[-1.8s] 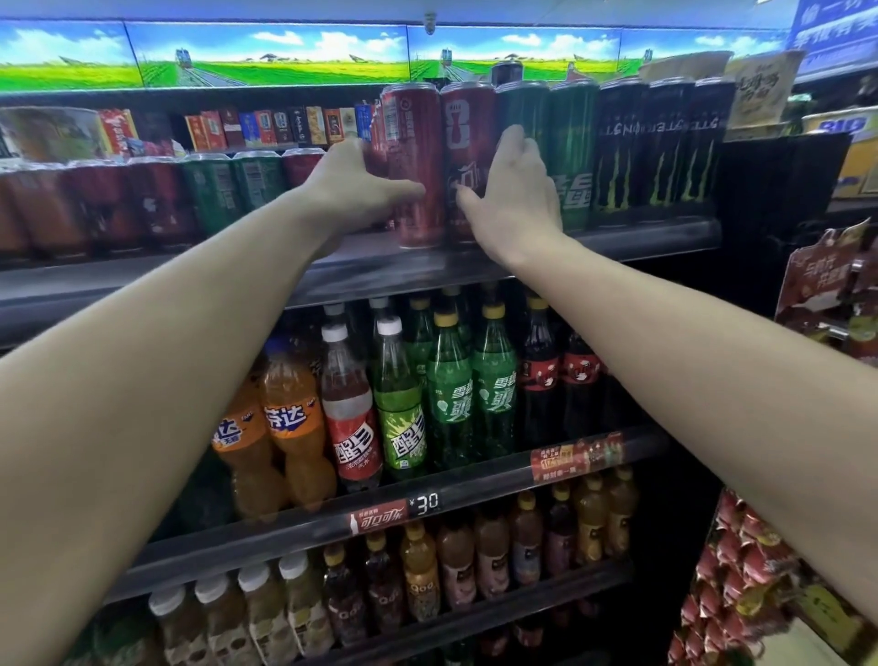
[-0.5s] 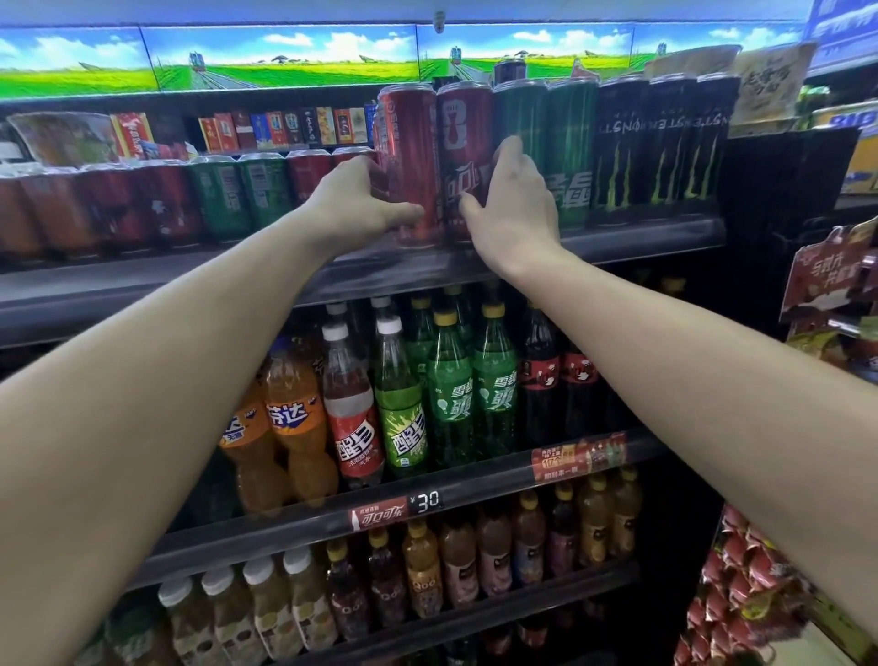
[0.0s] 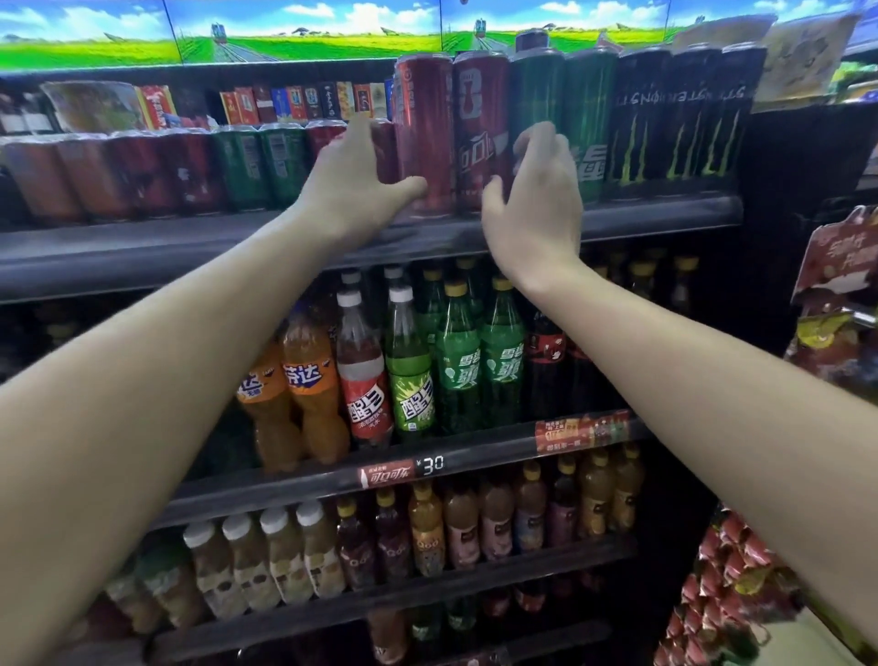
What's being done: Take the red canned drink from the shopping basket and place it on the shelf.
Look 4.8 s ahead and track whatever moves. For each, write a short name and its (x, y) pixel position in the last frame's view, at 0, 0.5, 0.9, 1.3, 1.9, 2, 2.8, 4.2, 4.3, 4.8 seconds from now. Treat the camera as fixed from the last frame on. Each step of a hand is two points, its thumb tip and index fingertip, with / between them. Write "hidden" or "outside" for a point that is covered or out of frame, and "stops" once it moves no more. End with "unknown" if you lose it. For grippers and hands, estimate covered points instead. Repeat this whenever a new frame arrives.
left hand: (419, 180)/(382, 148) (389, 562)/(380, 531) outside outside outside outside outside outside outside outside
right hand: (500, 178)/(515, 155) (414, 519)/(417, 503) outside outside outside outside outside outside outside outside

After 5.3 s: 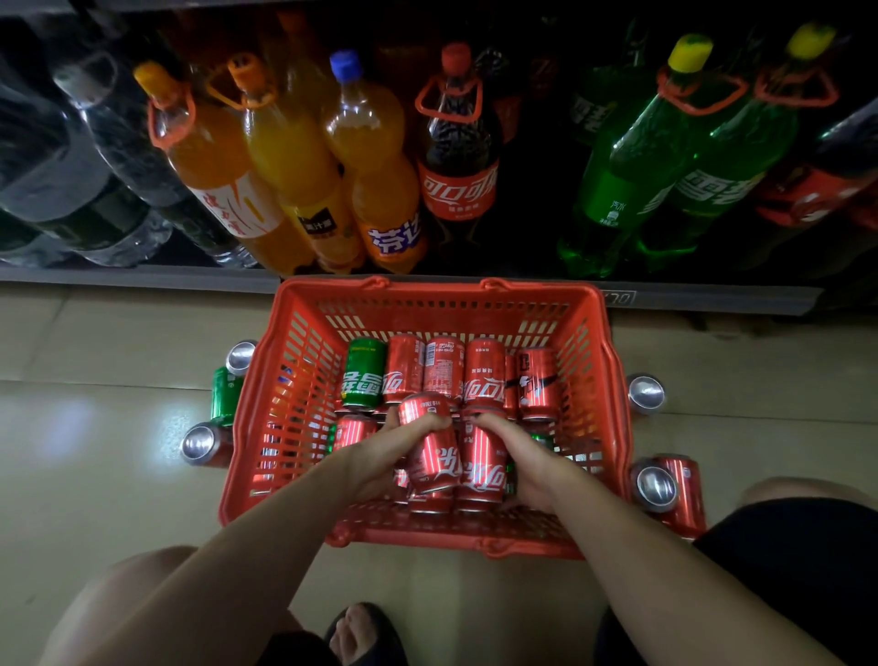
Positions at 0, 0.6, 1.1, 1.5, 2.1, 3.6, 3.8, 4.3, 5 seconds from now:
red cola can: (431, 442) (445, 458) (443, 450) (435, 417) hidden hidden hidden hidden hidden
red cola can: (483, 456) (492, 462) (492, 462) (496, 422) hidden hidden hidden hidden hidden
red cola can: (418, 481) (426, 493) (424, 483) (443, 467) hidden hidden hidden hidden hidden
left hand: (453, 429)/(432, 410) (474, 444)/(444, 418) (466, 437)/(445, 415) (463, 406)/(457, 402) unknown
right hand: (463, 422)/(462, 438) (469, 417)/(457, 434) (463, 419)/(464, 425) (472, 374)/(457, 399) unknown

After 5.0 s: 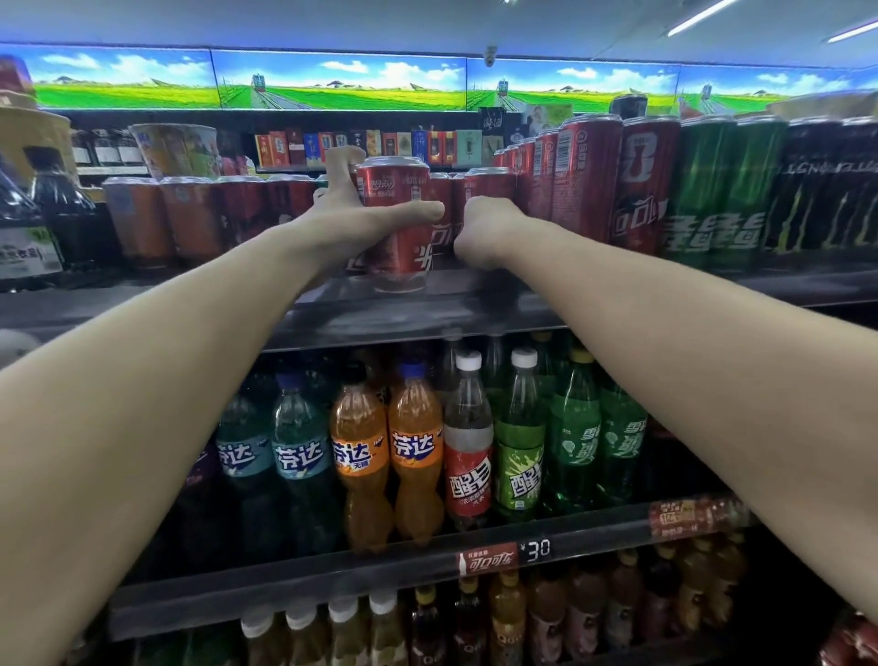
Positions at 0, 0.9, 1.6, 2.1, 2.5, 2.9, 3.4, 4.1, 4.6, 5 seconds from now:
red cola can: (395, 217) (401, 216) (452, 214) (430, 214) (435, 213) (446, 207) (446, 207) (448, 214) (445, 214) (457, 225)
red cola can: (355, 227) (364, 220) (375, 219) (376, 218) (375, 219) (368, 217) (403, 215) (504, 206) (504, 207) (533, 205)
left hand: (448, 211)/(370, 163) (425, 178)/(368, 166) (427, 179)/(368, 161) (411, 174)/(365, 162) (385, 197)/(355, 152) (396, 212)/(314, 177) (405, 235)/(403, 213) (453, 232)/(474, 225) (432, 231)/(446, 241) (430, 257)/(422, 256)
right hand: (469, 239)/(470, 237) (408, 251)/(398, 220) (463, 225)/(477, 206) (446, 237)/(420, 222) (443, 255)/(425, 249) (475, 218)/(446, 208) (436, 252)/(440, 207) (484, 238)/(492, 226) (486, 238)/(485, 247) (489, 240)/(478, 224)

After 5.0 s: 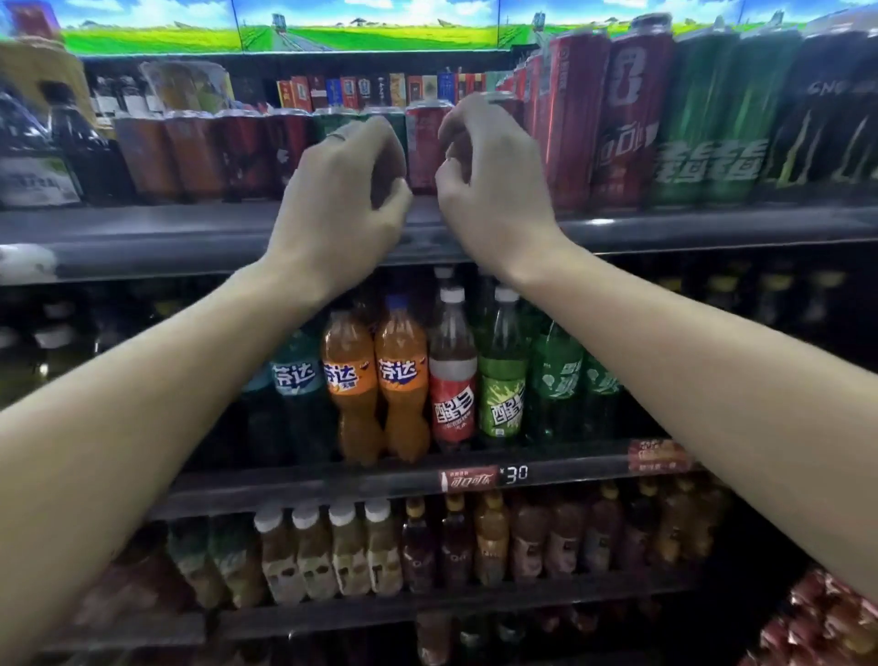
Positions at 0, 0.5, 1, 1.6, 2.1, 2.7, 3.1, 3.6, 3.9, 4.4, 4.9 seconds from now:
left hand: (397, 178)/(392, 177) (414, 580)/(406, 583) outside outside outside outside outside outside outside outside outside
right hand: (458, 162)/(449, 145) (434, 555)/(422, 537) outside outside outside outside outside outside outside outside outside

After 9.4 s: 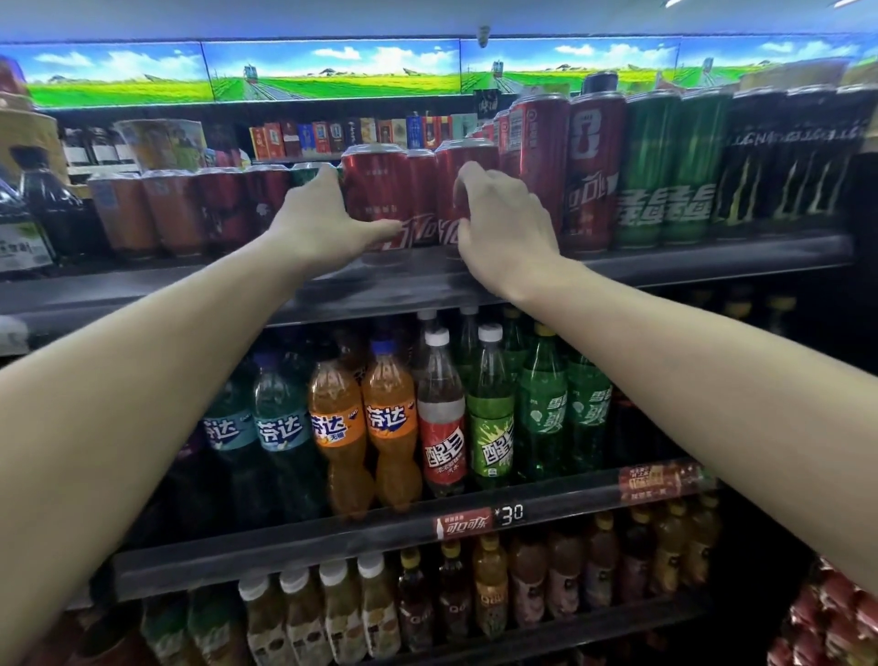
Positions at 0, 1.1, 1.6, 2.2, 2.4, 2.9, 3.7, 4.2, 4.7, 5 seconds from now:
red cola can: (465, 195) (487, 198) hidden hidden hidden hidden hidden hidden hidden hidden
red cola can: (376, 198) (424, 200) hidden hidden hidden hidden hidden hidden hidden hidden
left hand: (403, 219)/(360, 197) (389, 239)/(361, 210) (412, 643)/(401, 634) outside outside outside outside outside outside outside
right hand: (476, 211)/(463, 191) (502, 252)/(500, 232) (441, 637)/(440, 620) outside outside outside outside outside outside outside

